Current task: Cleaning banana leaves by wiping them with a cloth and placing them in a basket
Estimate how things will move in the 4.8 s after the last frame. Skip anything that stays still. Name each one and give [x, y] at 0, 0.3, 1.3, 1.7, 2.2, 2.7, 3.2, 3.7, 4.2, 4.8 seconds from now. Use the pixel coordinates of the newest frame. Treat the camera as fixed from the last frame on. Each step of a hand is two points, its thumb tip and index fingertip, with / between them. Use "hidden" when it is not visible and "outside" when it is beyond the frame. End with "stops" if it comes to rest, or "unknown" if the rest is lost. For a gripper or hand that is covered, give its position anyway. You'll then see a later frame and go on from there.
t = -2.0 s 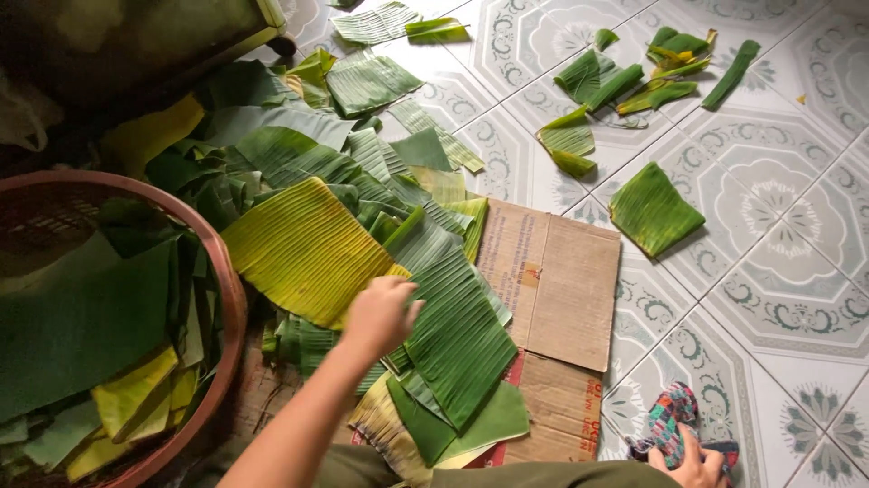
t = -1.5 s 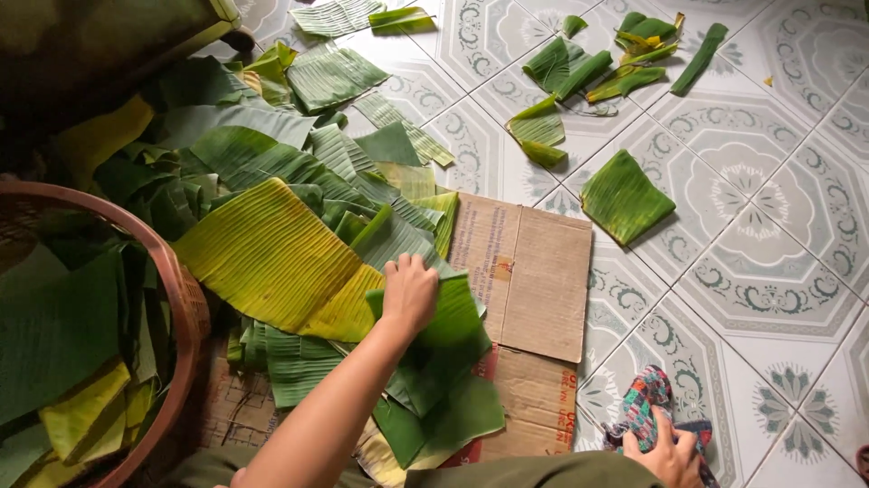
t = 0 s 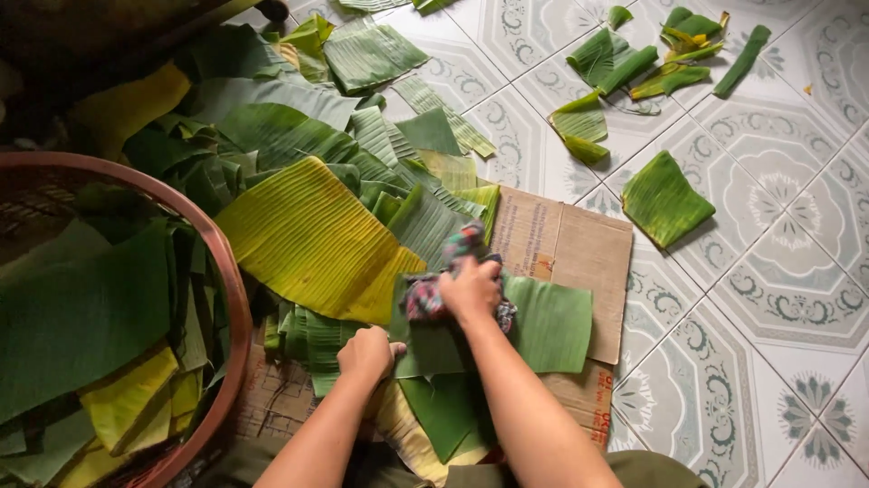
multicolored patterned cloth: [455, 278] [503, 323] [620, 345] [618, 346] [460, 329] [556, 333] [609, 312] [467, 315] [546, 367] [582, 374]
dark green banana leaf piece: [500, 325] [467, 325] [503, 354] [514, 302] [489, 307] [466, 327] [479, 312] [475, 281] [478, 307] [49, 341]
left hand: [401, 350]/[382, 353] [405, 349]/[383, 351] [468, 353]/[440, 331] [481, 304]/[473, 303] [430, 332]/[419, 343] [437, 336]/[422, 332] [453, 364]/[462, 345] [455, 380]/[455, 380] [443, 368]/[444, 370] [67, 406]/[2, 389]
right hand: [445, 277]/[463, 271] [517, 316]/[532, 298] [592, 367]/[618, 329] [593, 365]/[617, 328] [477, 377]/[452, 329] [550, 347]/[559, 314] [604, 329]/[630, 300] [469, 359]/[450, 321] [545, 411]/[529, 362] [557, 406]/[583, 360]

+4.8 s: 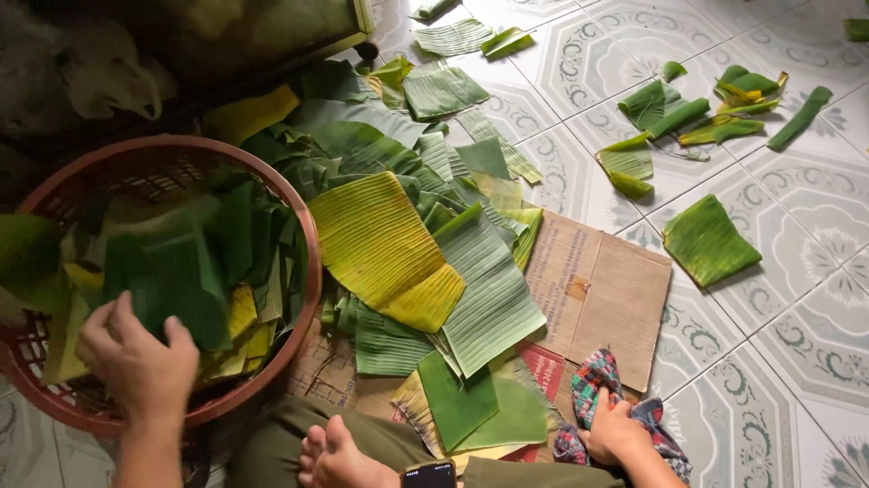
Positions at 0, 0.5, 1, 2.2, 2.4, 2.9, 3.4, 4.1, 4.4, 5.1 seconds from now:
dark green banana leaf piece: [166, 278] [194, 267] stops
green banana leaf piece with pale underside: [486, 291] [486, 291] [486, 291] [486, 291] [486, 291] [486, 291] [486, 291] [486, 291] [498, 331] [495, 329]
left hand: [177, 322]/[139, 298] [429, 453]/[419, 442] [399, 450]/[388, 465] [339, 452]/[328, 419] [338, 453]/[325, 418] [329, 426]/[338, 435] [329, 426]/[333, 436] [444, 248]/[429, 227] [457, 268]/[447, 255] [438, 310]/[437, 318]

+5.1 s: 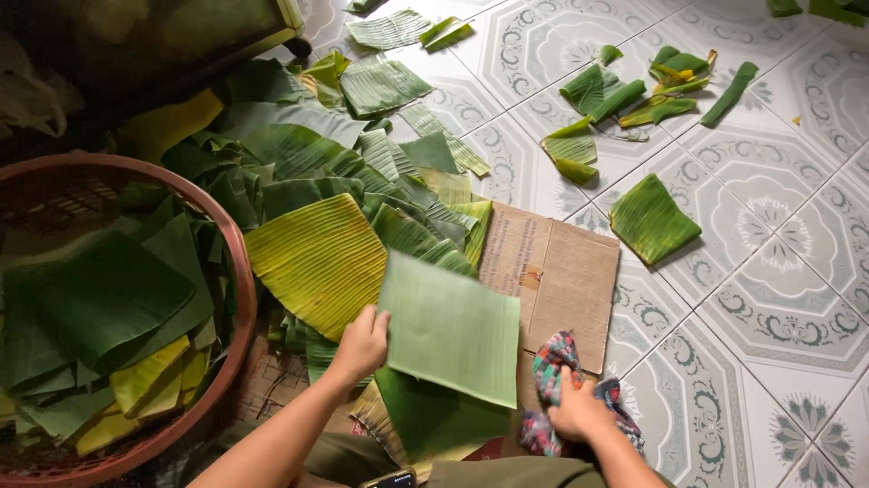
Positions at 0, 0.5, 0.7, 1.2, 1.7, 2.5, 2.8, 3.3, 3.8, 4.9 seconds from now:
multicolored patterned cloth: [563, 386] [440, 311] [434, 309] [450, 366] [558, 353] [483, 269] [506, 382] [556, 388] stops
green banana leaf piece with pale underside: [451, 328] [440, 340] [447, 337] [453, 325] [448, 295] [439, 330] [445, 318] [134, 303] [127, 273] [127, 273]
yellow banana leaf piece: [319, 262] [319, 262] [319, 262] [319, 262] [319, 262] [319, 262] [319, 262] [319, 262] [327, 266] [434, 321]
left hand: [389, 315]/[390, 323] [396, 370]/[380, 370] [400, 366]/[381, 369] [391, 370]/[381, 368] [418, 354]/[425, 344] [410, 394]/[411, 398] [403, 375]/[405, 381] [32, 381]/[17, 384] [413, 331]/[372, 274] [442, 383]/[445, 396]
right hand: [552, 406]/[564, 369] [442, 336]/[460, 324] [428, 335]/[433, 303] [460, 386]/[461, 349] [561, 365]/[576, 331] [461, 282]/[474, 257] [499, 403]/[491, 359] [521, 425]/[558, 365] [526, 407]/[556, 363] [527, 407]/[556, 362]

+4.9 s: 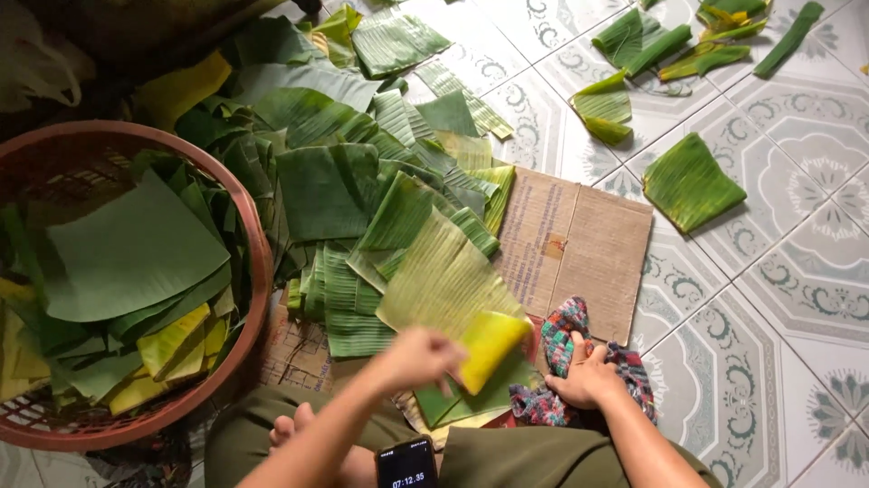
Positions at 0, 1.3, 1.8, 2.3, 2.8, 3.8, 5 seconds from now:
multicolored patterned cloth: [573, 355] [566, 252] [382, 298] [533, 294] [582, 346] [504, 280] [498, 297]
yellow banana leaf piece: [451, 291] [442, 285] [446, 276] [440, 284] [454, 282] [475, 339] [465, 262]
left hand: [458, 354]/[462, 367] [385, 351]/[381, 333] [387, 365]/[388, 350] [390, 346]/[384, 335] [379, 303]/[375, 308] [433, 347]/[413, 344] [440, 328]/[438, 322]
right hand: [545, 378]/[577, 334] [545, 279]/[553, 268] [398, 305]/[393, 281] [515, 299]/[529, 287] [559, 359]/[596, 334] [494, 297]/[528, 276] [497, 322]/[497, 297]

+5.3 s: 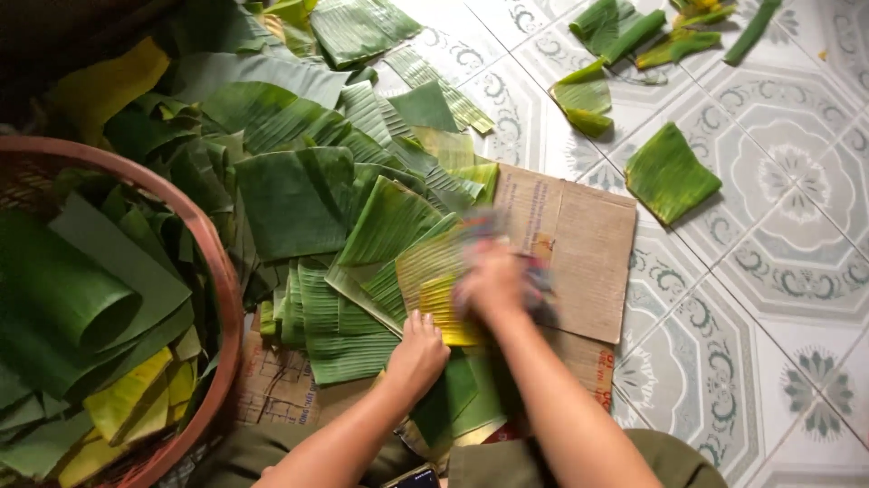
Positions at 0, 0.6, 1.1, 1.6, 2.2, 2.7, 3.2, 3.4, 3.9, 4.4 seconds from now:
multicolored patterned cloth: [500, 264] [577, 328] [587, 352] [587, 347] [581, 346] [587, 356] [585, 333] [603, 243] [390, 270] [596, 359]
yellow banana leaf piece: [437, 282] [454, 293] [33, 329] stops
long green banana leaf piece: [386, 221] [386, 221] [386, 221] [410, 217] [392, 206] [518, 201] [414, 292] [433, 293] [458, 281] [468, 293]
left hand: [433, 341]/[434, 331] [399, 331]/[416, 327] unknown
right hand: [476, 274]/[471, 259] [554, 351]/[562, 311] [538, 392]/[576, 324] [535, 389]/[575, 321] [531, 390]/[571, 320] [533, 391]/[573, 321] [560, 343]/[584, 305] [570, 258]/[601, 236] [399, 293]/[407, 254] [575, 360]/[609, 322]

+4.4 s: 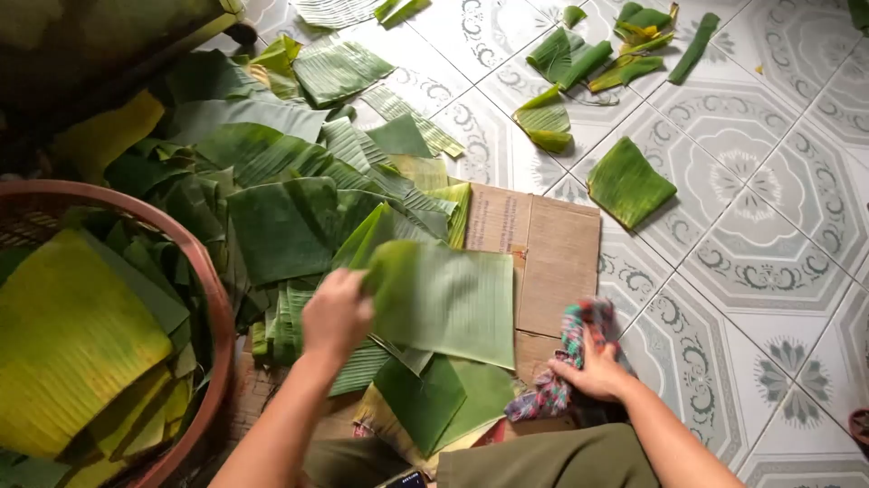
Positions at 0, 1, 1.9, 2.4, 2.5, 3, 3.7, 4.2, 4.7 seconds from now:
multicolored patterned cloth: [570, 359] [461, 280] [496, 283] [575, 337] [574, 340] [569, 329] [566, 337] [570, 342] [569, 346]
long green banana leaf piece: [441, 301] [433, 334] [425, 330] [410, 322] [308, 340] outside [113, 353] stops
folded ribbed green banana leaf piece: [409, 285] [409, 285] [409, 285] [409, 285] [409, 285] [409, 285] [409, 285] [444, 291] [516, 286]
left hand: [366, 297]/[364, 280] [353, 383]/[361, 374] [352, 381]/[355, 379] [292, 371]/[310, 356] [178, 378]/[185, 380] outside [344, 295]/[332, 278] [402, 316]/[385, 332] [461, 318]/[468, 322]
right hand: [550, 360]/[581, 323] [443, 324]/[457, 284] [466, 324]/[470, 283] [555, 351]/[566, 316] [552, 352]/[572, 318] [548, 349]/[568, 314] [537, 348]/[563, 317] stops

